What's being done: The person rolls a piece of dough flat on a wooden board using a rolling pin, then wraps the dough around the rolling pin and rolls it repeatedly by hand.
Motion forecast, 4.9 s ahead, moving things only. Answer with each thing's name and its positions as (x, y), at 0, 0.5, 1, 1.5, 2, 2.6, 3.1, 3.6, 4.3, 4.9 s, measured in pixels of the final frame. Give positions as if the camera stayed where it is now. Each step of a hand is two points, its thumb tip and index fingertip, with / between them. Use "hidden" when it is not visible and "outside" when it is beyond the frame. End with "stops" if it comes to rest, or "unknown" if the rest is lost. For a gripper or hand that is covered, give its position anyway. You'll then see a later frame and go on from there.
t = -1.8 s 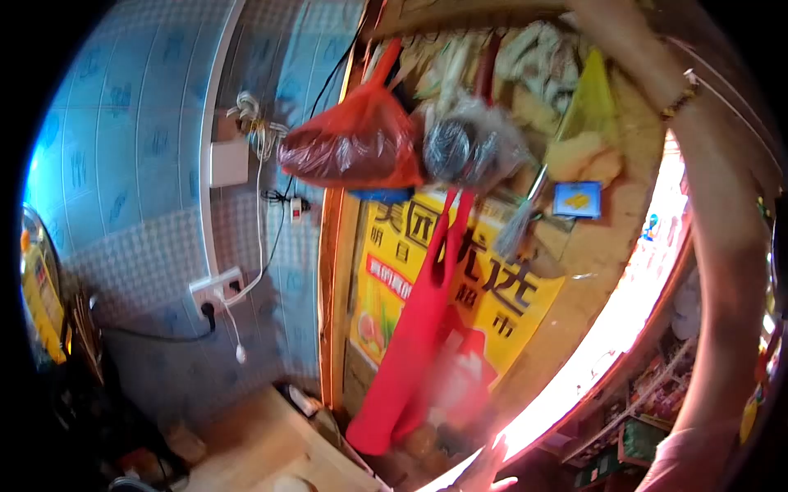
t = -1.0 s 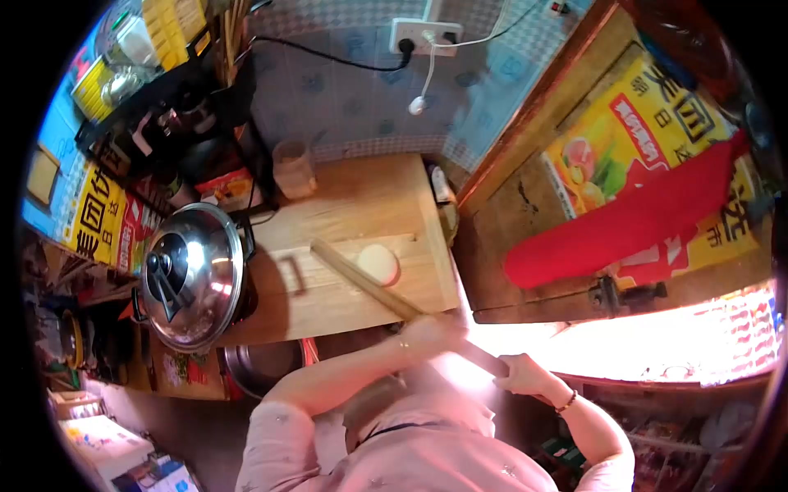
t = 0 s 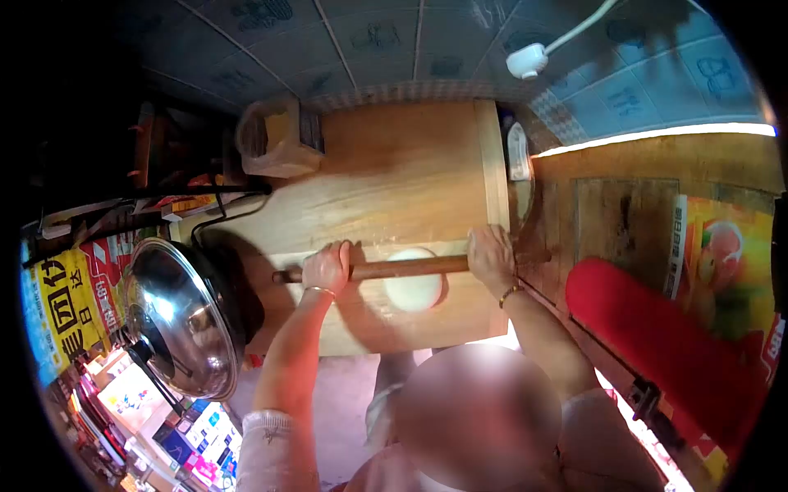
long wooden rolling pin: (412, 267) (402, 260) (404, 266) (409, 281) (398, 255) (400, 229) (403, 232) (417, 295) (409, 266) (405, 233)
round piece of white dough: (414, 279) (405, 271) (404, 272) (407, 282) (401, 261) (399, 246) (402, 254) (410, 286) (409, 269) (407, 252)
left hand: (345, 246)/(343, 252) (332, 232)/(330, 236) (331, 246)/(331, 253) (329, 267)/(329, 269) (325, 239)/(323, 244) (324, 199)/(322, 204) (405, 218)/(402, 209) (326, 291)/(329, 294) (322, 246)/(323, 249) (321, 197)/(319, 200)
right hand: (473, 237)/(476, 239) (462, 233)/(462, 235) (461, 243)/(463, 242) (468, 255)/(466, 251) (458, 232)/(456, 229) (451, 205)/(449, 202) (435, 208)/(447, 214) (469, 278)/(472, 276) (470, 246)/(470, 243) (464, 211)/(464, 205)

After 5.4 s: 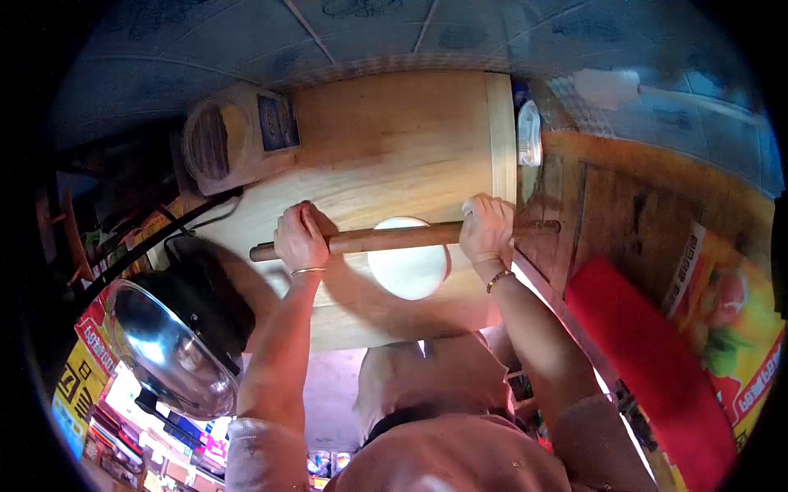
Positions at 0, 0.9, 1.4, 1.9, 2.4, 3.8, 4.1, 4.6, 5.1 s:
long wooden rolling pin: (406, 236) (416, 283) (402, 264) (405, 255) (405, 267) (414, 262) (420, 272) (417, 246) (407, 215)
round piece of white dough: (408, 258) (409, 282) (407, 271) (407, 266) (407, 269) (415, 271) (419, 274) (416, 260) (411, 245)
left hand: (304, 208)/(305, 208) (375, 270)/(368, 268) (298, 237)/(299, 247) (295, 240)/(302, 247) (301, 263)/(307, 266) (309, 258)/(313, 261) (319, 276)/(320, 277) (308, 246)/(312, 249) (290, 206)/(292, 210)
right hand: (467, 214)/(466, 208) (452, 258)/(470, 263) (481, 225)/(484, 229) (474, 208)/(479, 212) (476, 229)/(480, 232) (479, 224)/(482, 225) (482, 245)/(484, 245) (475, 209)/(478, 207) (464, 172)/(465, 171)

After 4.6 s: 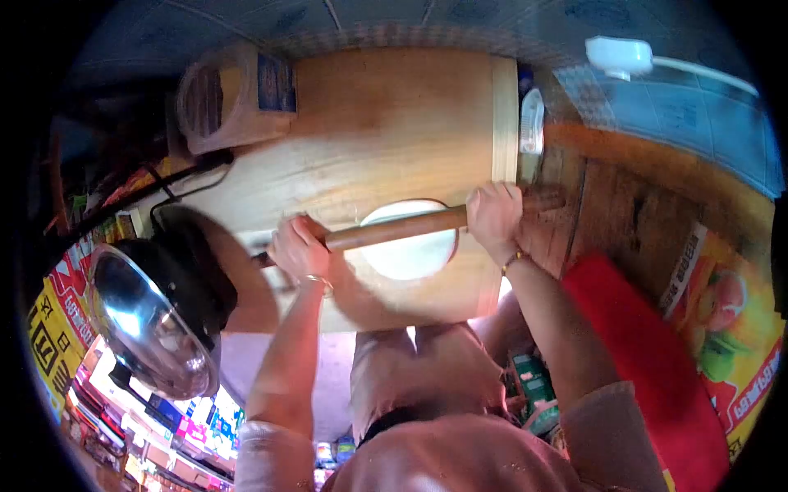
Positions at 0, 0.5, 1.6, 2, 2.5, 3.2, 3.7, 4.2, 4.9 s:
long wooden rolling pin: (410, 225) (402, 191) (404, 203) (405, 272) (405, 265) (402, 229) (404, 240) (401, 213) (392, 173)
round piece of white dough: (408, 240) (404, 224) (414, 224) (406, 264) (408, 265) (406, 241) (407, 245) (406, 230) (403, 221)
left hand: (296, 218)/(300, 223) (280, 176)/(283, 181) (415, 183)/(400, 182) (309, 271)/(314, 271) (306, 260)/(308, 260) (296, 208)/(298, 212) (306, 237)/(310, 239) (300, 207)/(301, 209) (367, 142)/(349, 139)
right hand: (473, 191)/(475, 190) (464, 152)/(465, 151) (450, 186)/(465, 198) (489, 249)/(491, 249) (487, 237)/(491, 233) (486, 196)/(488, 197) (480, 209)/(483, 210) (477, 186)/(480, 188) (473, 133)/(476, 139)

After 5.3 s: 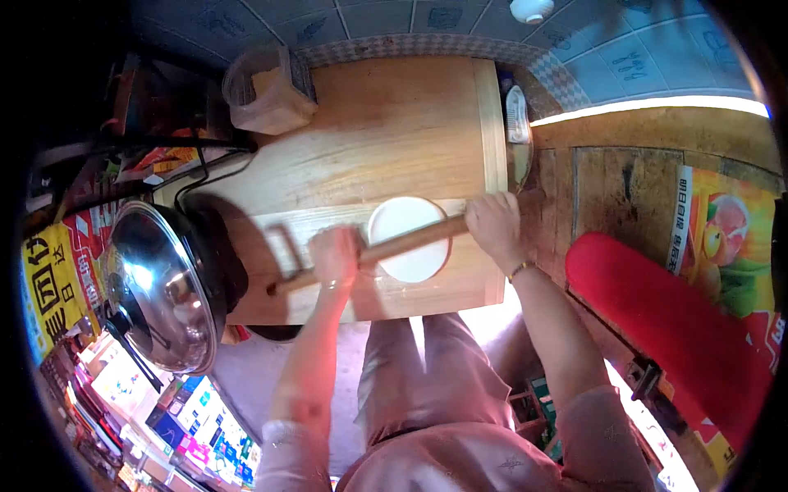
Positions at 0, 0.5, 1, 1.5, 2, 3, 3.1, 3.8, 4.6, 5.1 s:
long wooden rolling pin: (404, 244) (398, 215) (403, 226) (403, 212) (400, 191) (391, 152) (389, 155) (400, 240) (397, 239) (393, 206)
round piece of white dough: (409, 239) (407, 226) (409, 227) (408, 220) (408, 207) (406, 201) (406, 201) (409, 247) (407, 241) (405, 227)
left hand: (349, 231)/(350, 235) (307, 186)/(312, 193) (317, 225)/(317, 228) (315, 203)/(315, 208) (312, 184)/(314, 190) (338, 126)/(328, 128) (374, 130)/(363, 135) (326, 225)/(328, 231) (319, 233)/(321, 236) (310, 189)/(316, 197)
right hand: (467, 206)/(475, 209) (474, 191)/(479, 196) (475, 197)/(479, 201) (474, 188)/(478, 194) (466, 162)/(470, 167) (457, 113)/(461, 124) (454, 118)/(460, 130) (466, 204)/(468, 208) (467, 208)/(470, 209) (462, 166)/(463, 169)

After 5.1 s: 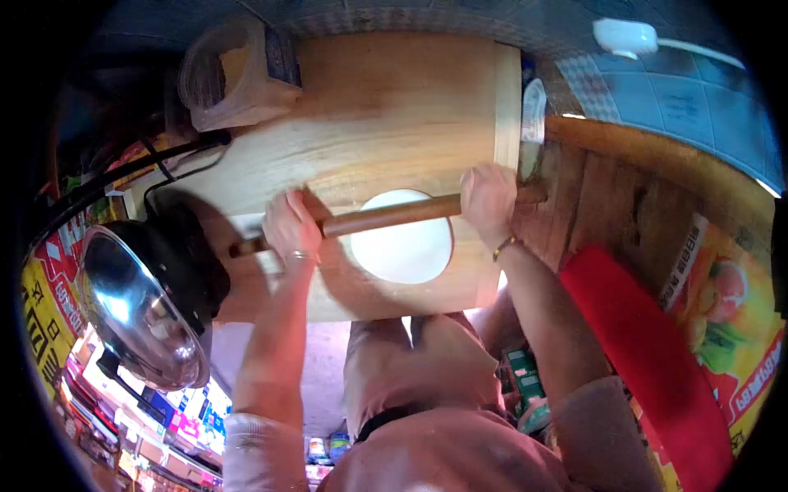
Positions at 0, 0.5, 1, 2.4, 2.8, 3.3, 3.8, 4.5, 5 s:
long wooden rolling pin: (389, 215) (382, 194) (379, 189) (388, 251) (388, 237) (399, 242) (398, 230) (389, 178) (383, 160)
round piece of white dough: (401, 237) (396, 226) (395, 220) (404, 244) (406, 238) (406, 238) (406, 236) (402, 209) (405, 211)
left hand: (292, 192)/(299, 198) (284, 164)/(286, 169) (289, 158)/(292, 164) (304, 243)/(304, 243) (301, 223)/(301, 227) (307, 241)/(307, 236) (304, 229)/(302, 229) (294, 141)/(293, 148) (286, 123)/(279, 118)
right hand: (471, 173)/(471, 175) (457, 152)/(460, 153) (456, 154)/(461, 163) (480, 223)/(483, 224) (481, 210)/(483, 212) (484, 220)/(482, 220) (477, 208)/(479, 206) (472, 149)/(475, 156) (453, 147)/(467, 148)

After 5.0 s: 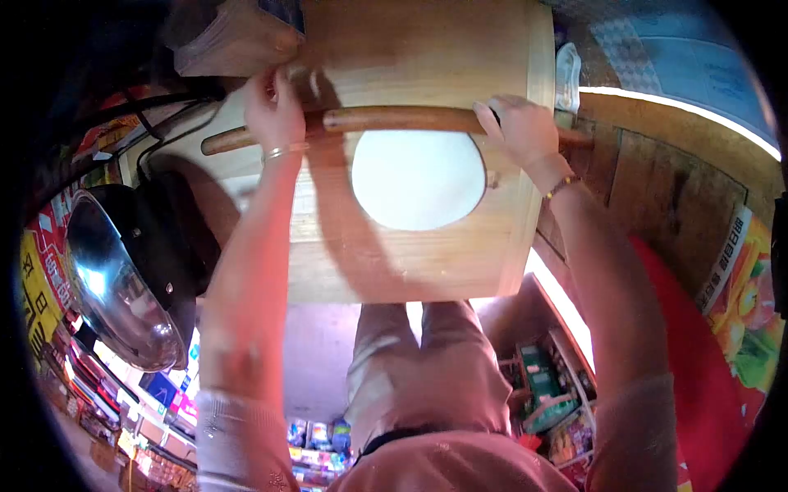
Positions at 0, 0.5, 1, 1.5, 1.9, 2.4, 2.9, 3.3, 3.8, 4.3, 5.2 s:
long wooden rolling pin: (396, 117) (391, 94) (398, 95) (390, 90) (390, 92) (416, 126) (417, 261) (418, 230) (420, 244) (420, 229) (416, 206)
round piece of white dough: (419, 176) (419, 176) (419, 176) (419, 176) (419, 176) (427, 195) (433, 258) (437, 244) (432, 241) (433, 234) (433, 221)
left hand: (282, 70)/(276, 68) (402, 144)/(398, 132) (400, 134)/(400, 130) (337, 345)/(335, 340) (335, 350)/(335, 335) (392, 159)/(381, 153) (317, 250)/(315, 248) (306, 213)/(312, 216) (311, 246)/(312, 242) (310, 230)/(311, 230) (302, 201)/(304, 200)
right hand: (479, 103)/(495, 109) (498, 89)/(515, 123) (499, 87)/(515, 121) (499, 90)/(515, 119) (499, 95)/(516, 124) (504, 148)/(516, 166) (523, 244)/(524, 245) (514, 206)/(519, 199) (513, 222)/(514, 221) (509, 203)/(512, 205) (504, 185)/(508, 187)

